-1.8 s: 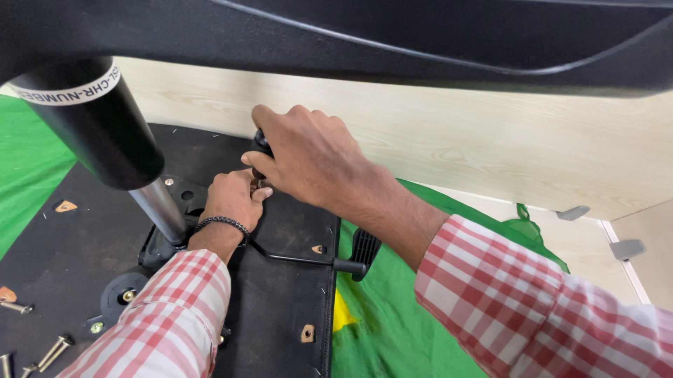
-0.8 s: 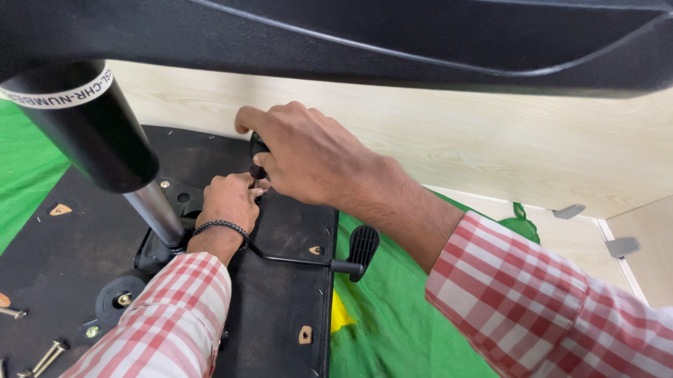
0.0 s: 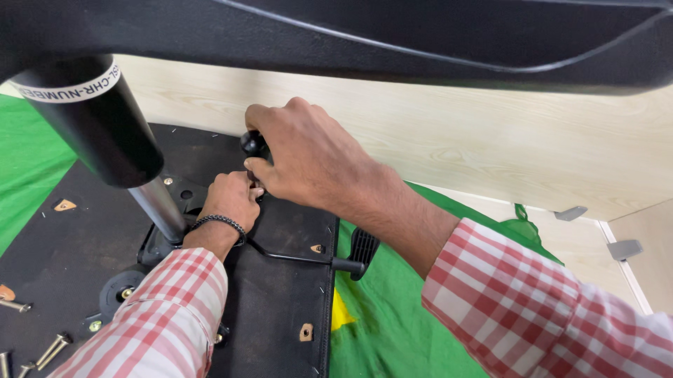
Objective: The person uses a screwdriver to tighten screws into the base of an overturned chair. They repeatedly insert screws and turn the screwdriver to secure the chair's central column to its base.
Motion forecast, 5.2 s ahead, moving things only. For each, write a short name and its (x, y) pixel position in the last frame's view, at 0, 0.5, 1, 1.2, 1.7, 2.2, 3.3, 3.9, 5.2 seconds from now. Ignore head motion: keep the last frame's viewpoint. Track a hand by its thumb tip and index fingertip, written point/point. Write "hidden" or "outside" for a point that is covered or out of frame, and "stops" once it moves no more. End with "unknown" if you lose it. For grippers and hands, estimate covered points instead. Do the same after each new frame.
black-handled screwdriver: (253, 152) (260, 157) (261, 165) (255, 162) (250, 163) (256, 170) (256, 170) (256, 165) (261, 164)
right hand: (260, 162)/(273, 145) (255, 171)/(250, 151) (254, 158)/(289, 156) (259, 158)/(240, 138) (247, 162)/(247, 143) (244, 161)/(263, 130) (248, 162)/(283, 152) (246, 153)/(244, 125) (262, 162)/(276, 153)

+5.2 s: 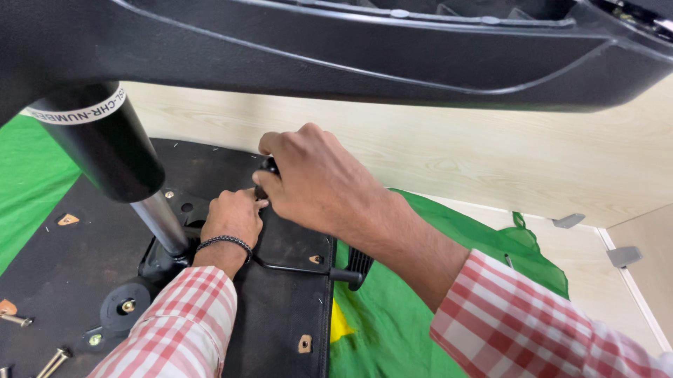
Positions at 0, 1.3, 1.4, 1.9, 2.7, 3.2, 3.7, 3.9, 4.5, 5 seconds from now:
black-handled screwdriver: (265, 178) (264, 190) (267, 188) (268, 193) (257, 190) (270, 191) (255, 180) (257, 184) (253, 195) hidden
left hand: (261, 203)/(258, 201) (253, 218)/(257, 208) (254, 219)/(255, 210) (265, 207)/(251, 206) (253, 212)/(252, 214) (265, 208)/(259, 206) (257, 212)/(251, 210) (265, 208)/(257, 206) (258, 208)/(256, 205) (255, 210)/(249, 210)
right hand: (266, 176)/(279, 168) (253, 177)/(283, 173) (256, 172)/(292, 171) (249, 162)/(303, 187) (258, 180)/(252, 162) (256, 175)/(303, 186) (258, 188)/(273, 167) (248, 178)/(284, 174) (271, 185)/(272, 168) (242, 178)/(274, 179)

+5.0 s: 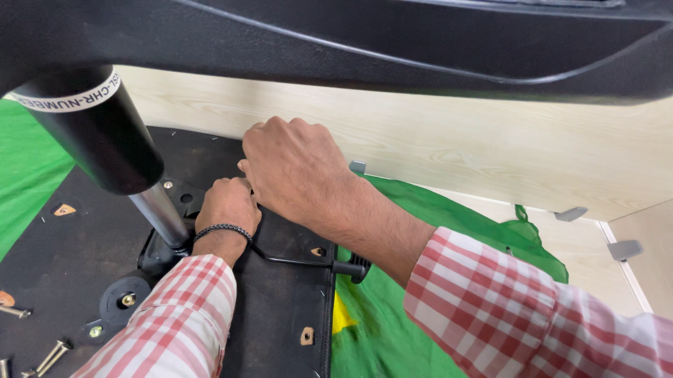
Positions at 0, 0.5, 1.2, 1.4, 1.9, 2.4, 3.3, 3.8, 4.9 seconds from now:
left hand: (255, 199)/(249, 199) (256, 200)/(249, 199) (252, 198)/(254, 195) (256, 202)/(248, 193) (255, 194)/(253, 186) (267, 182)/(255, 190) (255, 194)/(249, 196) (251, 199)/(249, 205) (256, 198)/(249, 206)
right hand: (242, 166)/(274, 167) (267, 179)/(273, 165) (263, 186)/(277, 178) (258, 178)/(270, 170) (267, 188)/(276, 185) (246, 175)/(248, 169) (257, 182)/(259, 171) (254, 181)/(263, 162) (270, 192)/(265, 188)

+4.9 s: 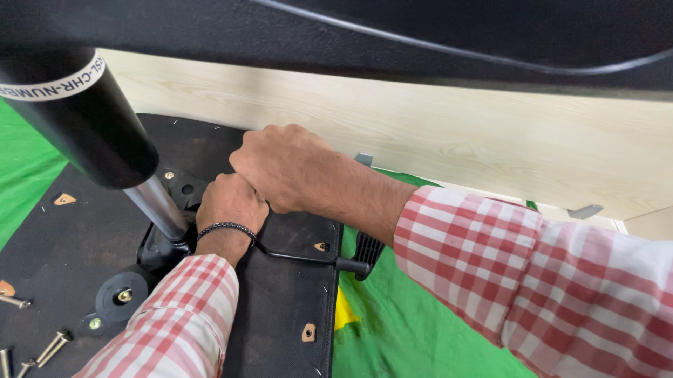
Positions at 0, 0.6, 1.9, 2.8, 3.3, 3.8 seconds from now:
black-handled screwdriver: hidden hidden (319, 234) (319, 297) (303, 341) (268, 342)
black office chair seat with column and base: (179, 239) (179, 239) (179, 239) (159, 258) (162, 269) (165, 267)
left hand: (258, 191)/(251, 199) (260, 199)/(258, 192) (293, 267)/(269, 235) (277, 338)/(254, 296) outside/(225, 361) outside
right hand: (272, 185)/(267, 181) (265, 193)/(276, 162) (329, 244)/(331, 247) (313, 324)/(303, 327) (296, 358)/(294, 365) (258, 362)/(261, 370)

